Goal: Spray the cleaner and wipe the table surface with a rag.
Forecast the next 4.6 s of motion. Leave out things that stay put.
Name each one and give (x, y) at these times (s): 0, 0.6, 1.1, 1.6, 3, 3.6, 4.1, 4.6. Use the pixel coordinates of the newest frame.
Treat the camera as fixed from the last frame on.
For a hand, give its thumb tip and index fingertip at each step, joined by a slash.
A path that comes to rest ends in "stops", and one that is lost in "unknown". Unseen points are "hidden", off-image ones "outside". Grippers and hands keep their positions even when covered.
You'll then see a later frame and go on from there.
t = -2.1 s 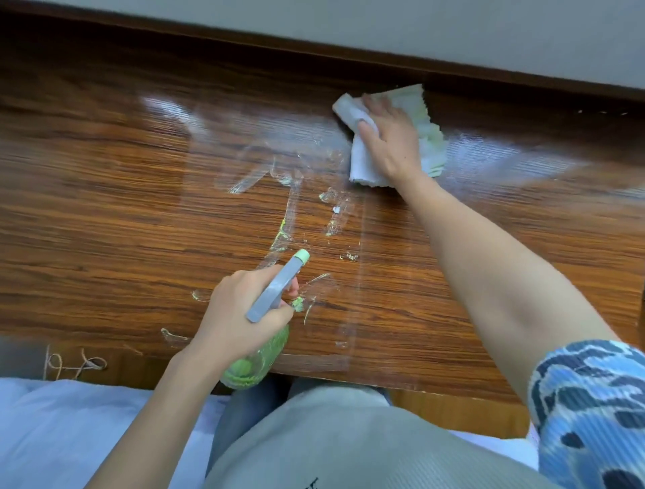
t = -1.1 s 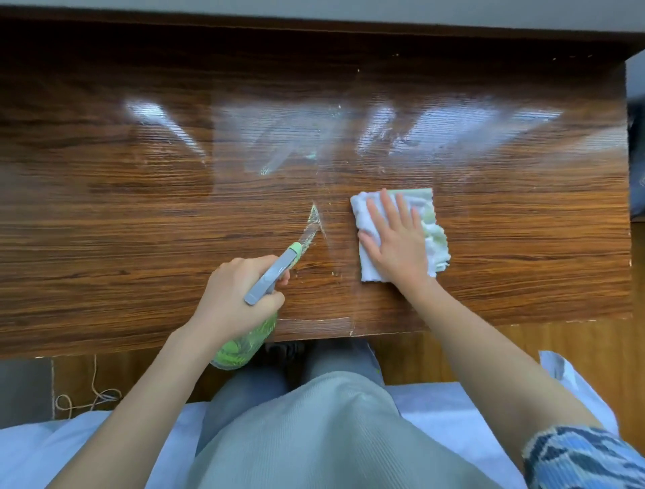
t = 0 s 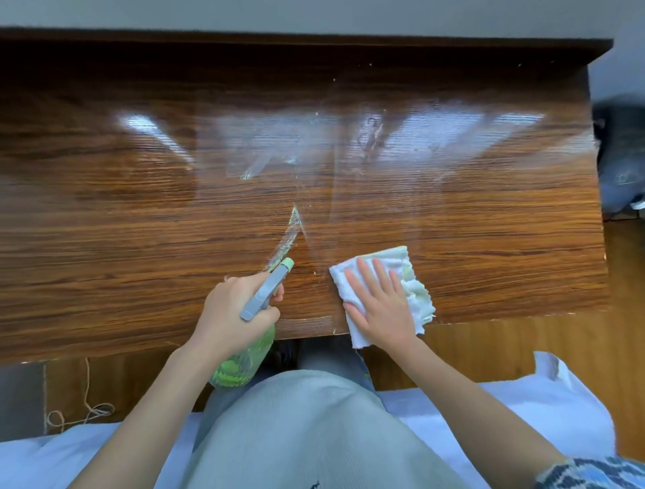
green spray bottle: (250, 343) (226, 317) (198, 345) (179, 427) (138, 397) (148, 374) (169, 348) (165, 355)
white cleaning rag: (382, 294) (385, 299) (385, 301) (385, 301) (292, 308) (291, 307) (314, 167) (310, 291)
left hand: (273, 306)/(280, 301) (247, 276)/(253, 269) (226, 301)/(232, 296) (219, 383)/(221, 380) (168, 349)/(175, 348) (165, 335)/(177, 329) (184, 307)/(193, 300) (182, 307)/(191, 304)
right hand: (348, 299)/(351, 270) (350, 305)/(353, 275) (351, 306)/(354, 275) (351, 305)/(355, 272) (252, 309)/(265, 281) (255, 317)/(258, 283) (276, 161)/(290, 131) (276, 309)/(274, 274)

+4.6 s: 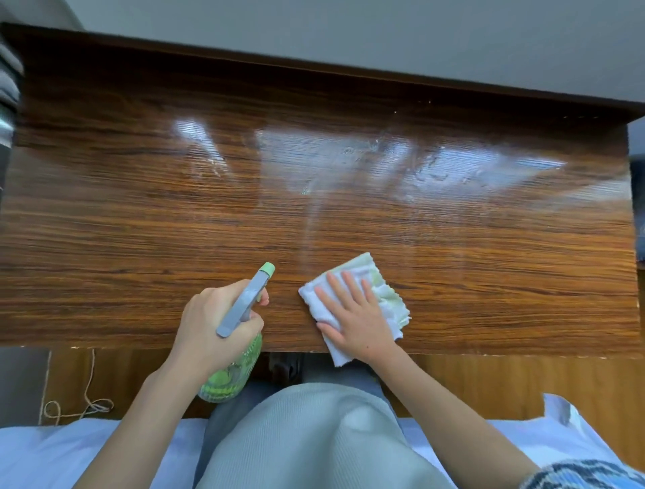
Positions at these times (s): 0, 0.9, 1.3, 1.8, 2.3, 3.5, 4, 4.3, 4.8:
green spray bottle: (237, 353) (243, 371) (252, 368) (253, 331) (248, 296) (219, 335) (246, 318) (262, 308) (289, 291)
white cleaning rag: (355, 307) (362, 276) (363, 271) (362, 257) (355, 142) (354, 185) (291, 309) (318, 301) (361, 288)
left hand: (253, 309)/(264, 306) (262, 325)/(271, 318) (268, 322)/(279, 316) (272, 293)/(279, 286) (260, 266)/(270, 257) (232, 297)/(239, 287) unknown
right hand: (320, 320)/(320, 286) (397, 257)/(382, 243) (403, 255)/(412, 233) (321, 269)/(334, 234) (315, 153)/(336, 119) (316, 190)/(337, 159) (267, 339)/(265, 296) unknown

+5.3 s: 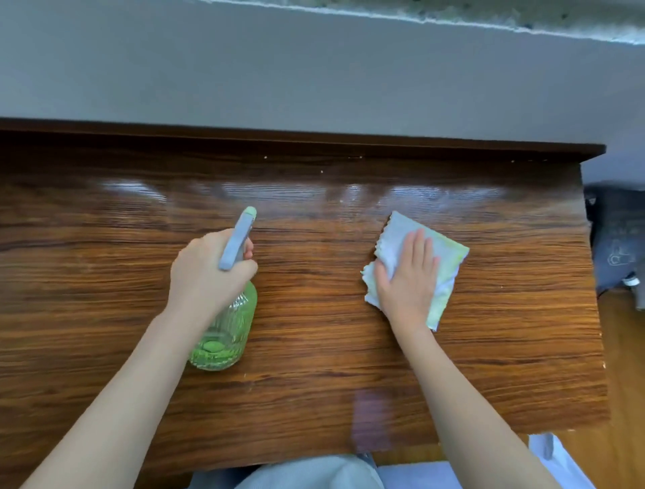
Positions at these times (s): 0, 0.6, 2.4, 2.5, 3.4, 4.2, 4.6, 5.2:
green spray bottle: (228, 311) (283, 290) hidden hidden hidden hidden outside (470, 324)
white cleaning rag: (416, 269) (435, 241) (356, 198) (357, 198) (225, 257) (271, 347) (294, 392) (422, 304)
left hand: (249, 263)/(253, 258) (308, 240)/(308, 241) unknown
right hand: (380, 261)/(412, 237) (403, 224)/(437, 209) (316, 196)/(326, 168) (320, 192)/(331, 165) (189, 284)/(182, 248) unknown

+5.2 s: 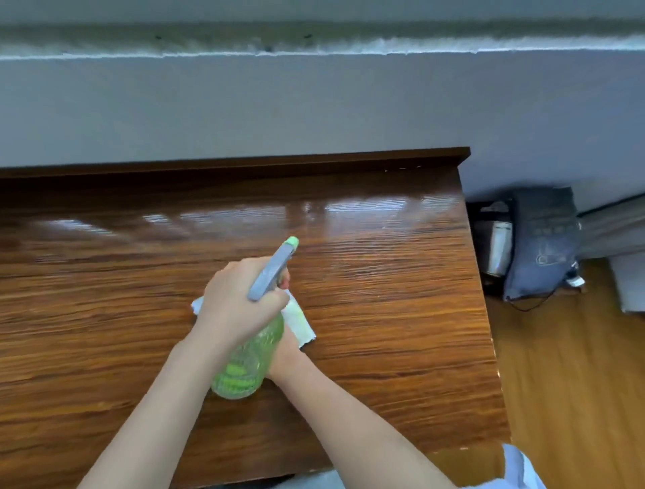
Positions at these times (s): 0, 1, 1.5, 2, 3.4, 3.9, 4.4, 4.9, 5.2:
green spray bottle: (252, 338) (281, 303) (266, 347) (231, 415) (325, 263) (350, 176) (342, 177) stops
white cleaning rag: (277, 321) (401, 209) (424, 235) (363, 361) (457, 261) (462, 268) (411, 237) (405, 238) (402, 222)
left hand: (280, 296)/(281, 294) (321, 255)/(321, 251) (297, 302)/(305, 294) (244, 380)/(254, 368) (335, 239)/(327, 207) (361, 153)/(352, 134) (383, 253)/(367, 234) (417, 268)/(407, 242) (427, 246)/(411, 217)
right hand: (225, 325)/(229, 299) (370, 207)/(380, 184) (389, 229)/(401, 204) (322, 373)/(333, 334) (467, 254)/(469, 234) (469, 254)/(472, 238) (411, 248)/(418, 208) (442, 225)/(439, 202) (440, 206)/(434, 187)

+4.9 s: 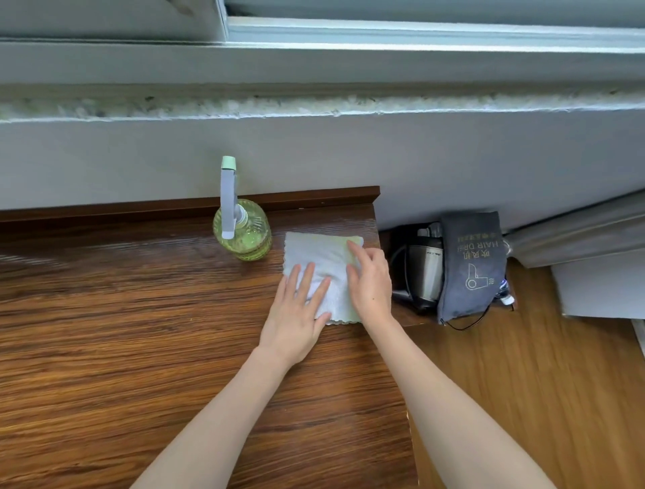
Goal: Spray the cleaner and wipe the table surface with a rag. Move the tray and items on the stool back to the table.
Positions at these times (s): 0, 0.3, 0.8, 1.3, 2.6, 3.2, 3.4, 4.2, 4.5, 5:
white cleaning rag: (322, 275) (321, 257) (325, 244) stops
left hand: (326, 311)/(321, 282) (334, 289)/(324, 257) (336, 284)/(325, 252) (324, 382)/(309, 337) (514, 325)/(489, 298) (461, 277)/(428, 255) (450, 276)/(410, 255) (442, 275)/(412, 248) (449, 271)/(416, 244) (453, 271)/(421, 244)
right hand: (353, 265)/(351, 241) (354, 245)/(348, 224) (346, 257)/(355, 232) (352, 371)/(363, 334) (587, 325)/(584, 304) (506, 269)/(518, 258) (490, 268)/(503, 258) (495, 257)/(500, 248) (495, 255)/(501, 247) (498, 252)/(506, 243)

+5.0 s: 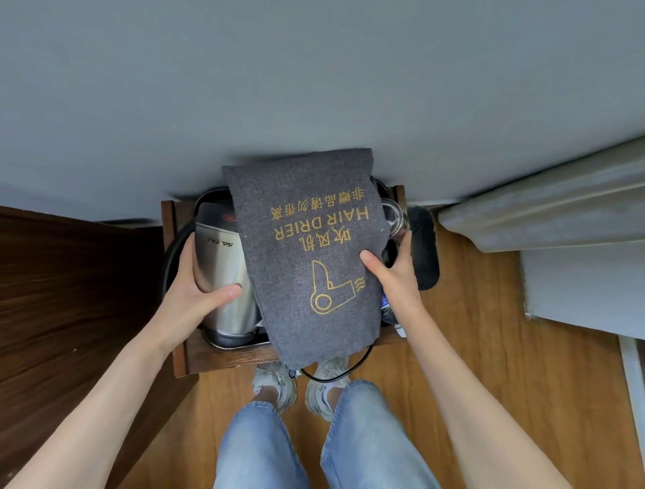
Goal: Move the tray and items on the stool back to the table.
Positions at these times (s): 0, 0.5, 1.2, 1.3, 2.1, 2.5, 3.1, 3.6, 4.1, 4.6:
black tray with kettle, hair dryer bag and other items: (295, 262) (308, 273) outside hidden hidden hidden hidden hidden hidden hidden
left hand: (241, 291)/(210, 226) (237, 331)/(197, 236) unknown
right hand: (357, 248)/(406, 224) (399, 271)/(452, 235) unknown

